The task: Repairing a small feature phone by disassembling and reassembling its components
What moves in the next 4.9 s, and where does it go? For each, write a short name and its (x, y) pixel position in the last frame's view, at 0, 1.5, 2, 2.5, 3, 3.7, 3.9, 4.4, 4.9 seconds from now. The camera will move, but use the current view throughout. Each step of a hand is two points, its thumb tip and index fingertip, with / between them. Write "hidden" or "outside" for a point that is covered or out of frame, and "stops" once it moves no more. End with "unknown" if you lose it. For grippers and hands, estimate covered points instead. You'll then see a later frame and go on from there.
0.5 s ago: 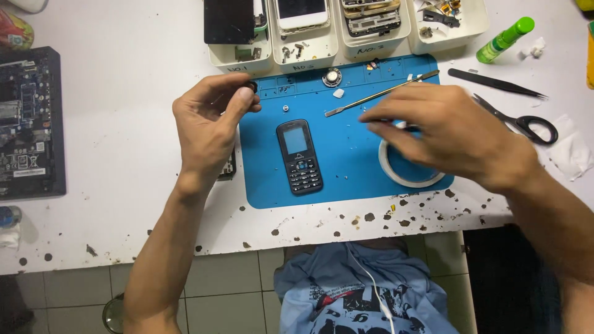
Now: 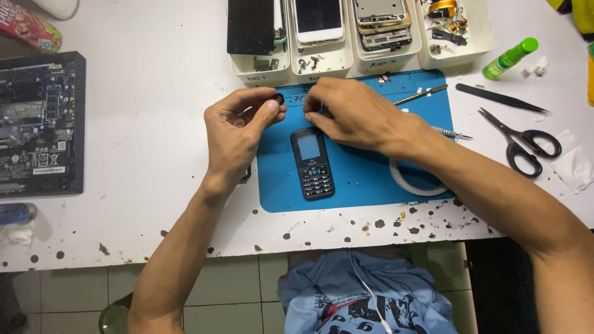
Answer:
small black round holder: (279, 98) (314, 122) (312, 124) (312, 128) (318, 130) (316, 146) (316, 134) (318, 132) (313, 135)
tiny silver round component: hidden hidden hidden hidden (319, 128) (316, 144) hidden hidden hidden
left hand: (278, 102)/(275, 89) (313, 130)/(311, 120) (312, 131)/(310, 121) (306, 127)/(310, 121) (314, 130)/(316, 123) (310, 144)/(314, 146) (309, 134)/(311, 127) (312, 133)/(313, 126) (311, 135)/(316, 128)
right hand: (310, 114)/(309, 111) (317, 120)/(316, 109) (317, 122)/(312, 119) (320, 125)/(314, 119) (328, 123)/(322, 128) (322, 148)/(325, 147) (323, 136)/(324, 126) (323, 139)/(323, 125) (321, 140)/(316, 136)

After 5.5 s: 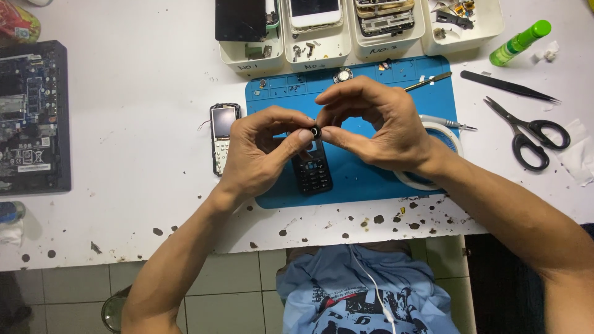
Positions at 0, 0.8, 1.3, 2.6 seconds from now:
small black round holder: (316, 132) (313, 136) (281, 118) hidden
left hand: (307, 133)/(313, 121) (308, 134)/(312, 125) (280, 116)/(276, 113) (309, 168)/(312, 168)
right hand: (322, 131)/(319, 98) (326, 124)/(320, 102) (427, 183)/(430, 142) (340, 147)/(331, 135)

